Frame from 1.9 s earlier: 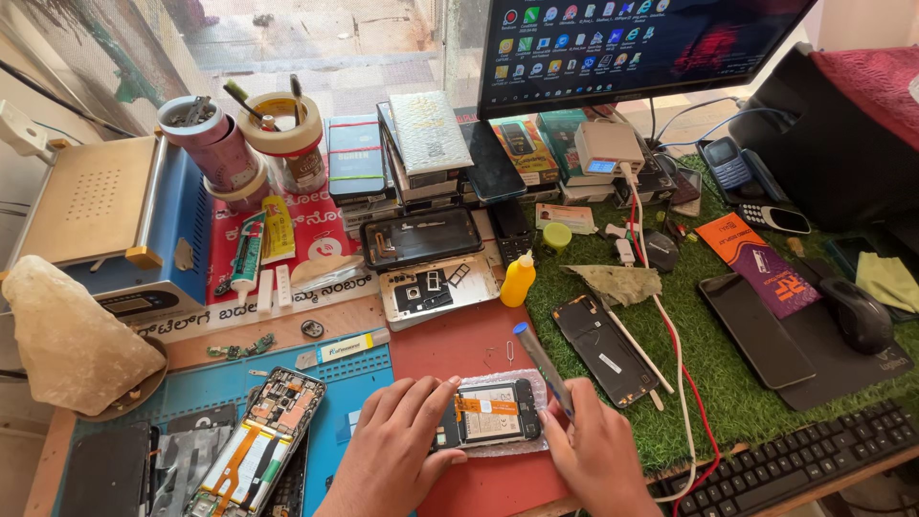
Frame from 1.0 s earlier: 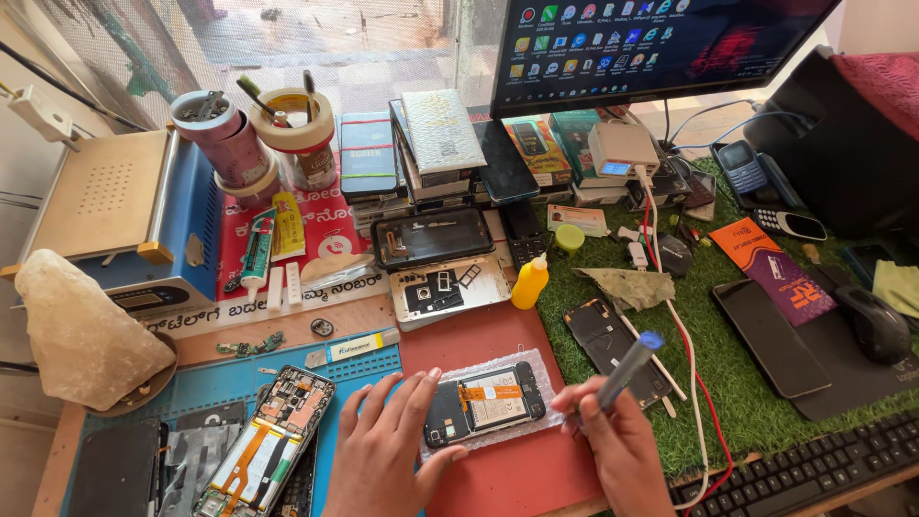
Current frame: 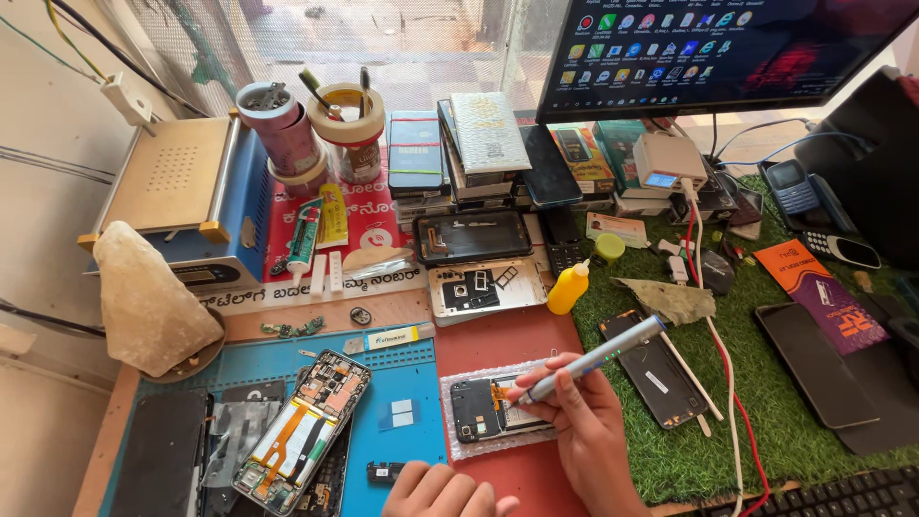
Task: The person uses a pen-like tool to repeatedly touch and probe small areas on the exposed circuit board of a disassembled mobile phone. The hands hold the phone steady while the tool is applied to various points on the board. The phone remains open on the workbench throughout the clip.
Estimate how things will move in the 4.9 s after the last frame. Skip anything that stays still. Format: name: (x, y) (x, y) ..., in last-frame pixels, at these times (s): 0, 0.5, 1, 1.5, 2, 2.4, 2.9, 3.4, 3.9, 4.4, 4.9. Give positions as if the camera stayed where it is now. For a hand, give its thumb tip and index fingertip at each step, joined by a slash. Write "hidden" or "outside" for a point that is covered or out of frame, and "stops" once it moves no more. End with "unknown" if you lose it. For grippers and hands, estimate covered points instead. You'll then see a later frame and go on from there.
grey pen-shaped electric screwdriver with blue cap: (586, 363) (570, 387) (565, 392) (545, 397) (533, 402) (535, 397) (540, 394) (646, 352) (562, 354) (552, 358) (519, 381)
left hand: (510, 498)/(475, 495) (487, 478)/(463, 449) (486, 479)/(459, 445) (486, 480)/(459, 444) (486, 481)/(460, 444) (487, 480)/(459, 445) (486, 479)/(460, 444) (486, 480)/(459, 447) (488, 481)/(463, 436) stops
right hand: (569, 375)/(549, 365) (538, 404)/(529, 392) (531, 407)/(521, 397) (514, 413)/(505, 405) (507, 423)/(500, 409) (511, 419)/(502, 402) (512, 418)/(501, 401) (614, 369)/(596, 353) (533, 375)/(528, 362) (519, 379)/(511, 371) (496, 399)/(494, 387)

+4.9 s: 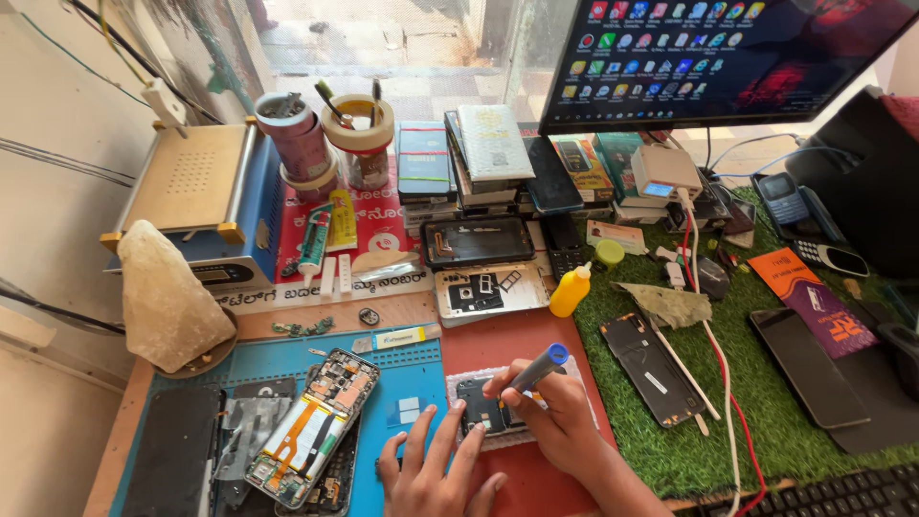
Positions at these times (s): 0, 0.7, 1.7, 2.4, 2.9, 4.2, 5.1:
grey pen-shaped electric screwdriver with blue cap: (528, 378) (533, 371) (654, 333) (767, 334) (561, 327) (520, 337) (591, 317)
right hand: (507, 395)/(504, 383) (511, 391)/(506, 370) (613, 340)/(603, 326) (729, 337)/(719, 322) (536, 349)/(531, 338) (501, 359)/(498, 346) (561, 337)/(548, 322)

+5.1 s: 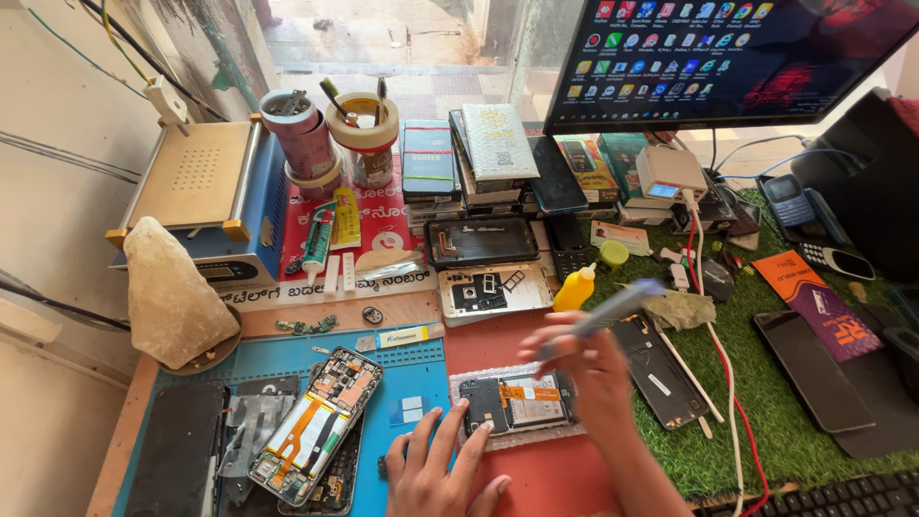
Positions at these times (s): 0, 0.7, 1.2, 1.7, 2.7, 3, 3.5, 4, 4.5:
grey pen-shaped electric screwdriver with blue cap: (595, 319) (514, 325) (469, 345) (490, 340) (494, 338) (502, 334) (520, 319) stops
right hand: (564, 339)/(551, 324) (489, 350)/(485, 340) (459, 369)/(460, 359) (471, 363)/(467, 353) (474, 361)/(470, 344) (480, 358)/(471, 341) (502, 344)/(495, 332) stops

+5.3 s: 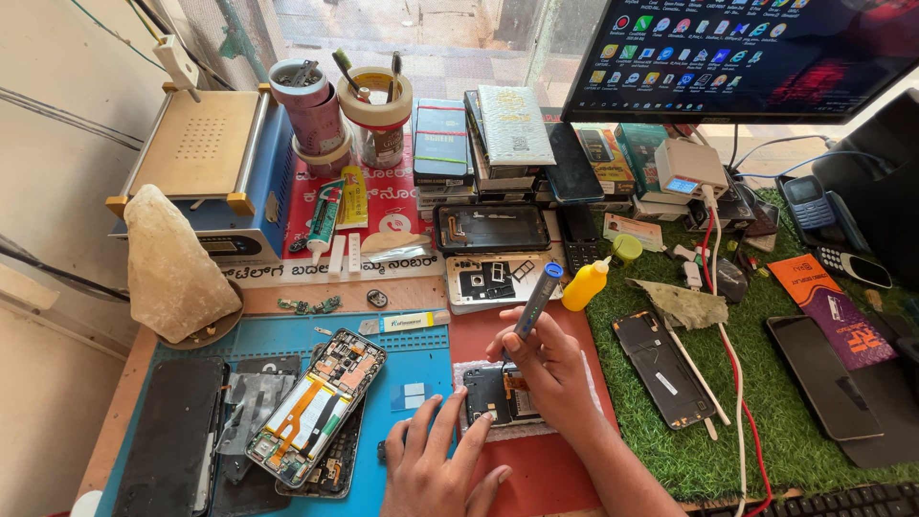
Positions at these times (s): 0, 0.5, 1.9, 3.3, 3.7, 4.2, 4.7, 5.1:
grey pen-shaped electric screwdriver with blue cap: (528, 314) (534, 313) (772, 330) (524, 340) (486, 347) (501, 339) (505, 339) (515, 332)
right hand: (508, 338)/(502, 320) (512, 337)/(504, 320) (740, 339)/(731, 322) (504, 360)/(501, 337) (476, 375)/(465, 348) (482, 370)/(474, 345) (483, 368)/(475, 347) (493, 361)/(486, 338)

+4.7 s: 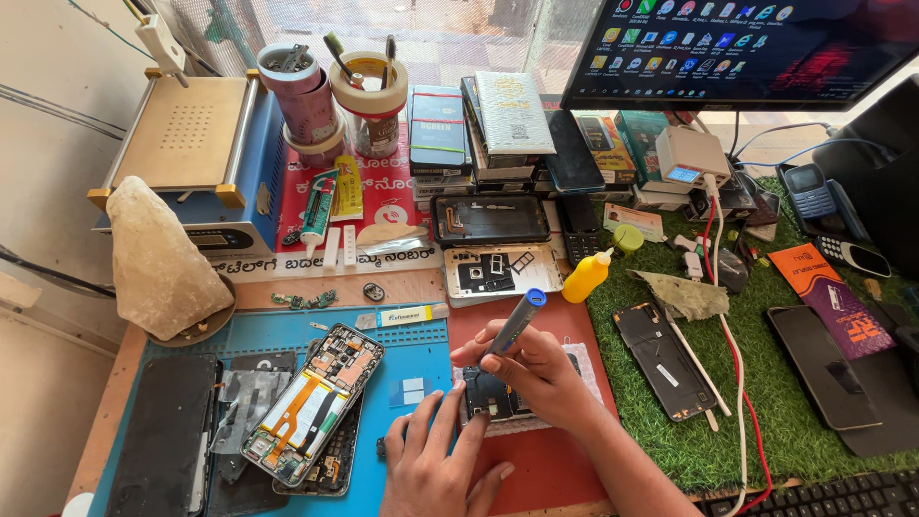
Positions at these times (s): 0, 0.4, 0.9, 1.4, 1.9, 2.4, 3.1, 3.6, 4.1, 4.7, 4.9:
grey pen-shaped electric screwdriver with blue cap: (508, 332) (518, 324) (509, 333) (503, 343) (504, 346) (501, 351) (500, 350) (501, 350) (503, 349) (495, 358) (494, 360)
right hand: (487, 361)/(477, 340) (496, 355)/(489, 330) (490, 369)/(480, 343) (486, 380)/(478, 357) (487, 383)/(478, 360) (486, 387)/(476, 361) (484, 386)/(475, 362) (484, 386)/(474, 360) (484, 384)/(475, 359) (479, 390)/(470, 361) (479, 390)/(468, 362)

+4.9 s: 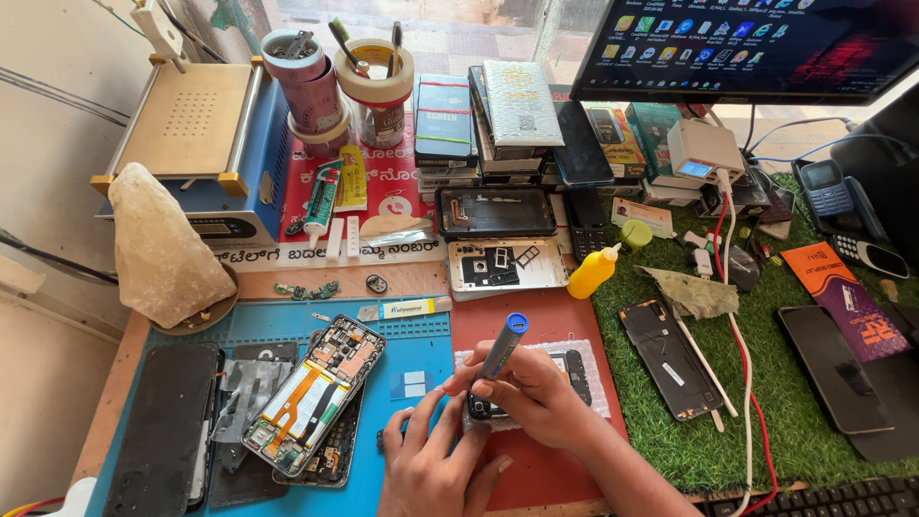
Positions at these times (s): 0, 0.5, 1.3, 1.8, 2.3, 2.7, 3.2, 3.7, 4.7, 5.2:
grey pen-shaped electric screwdriver with blue cap: (495, 358) (497, 356) (499, 355) (518, 339) (539, 332) (531, 342) (526, 360) (526, 363) (518, 381) (520, 381)
right hand: (480, 388)/(469, 359) (480, 386)/(468, 366) (481, 386)/(473, 360) (496, 372)/(487, 346) (521, 366)/(511, 343) (514, 377)/(504, 354) (507, 395)/(495, 363) (502, 394)/(490, 381) (496, 408)/(487, 393) (500, 407)/(489, 387)

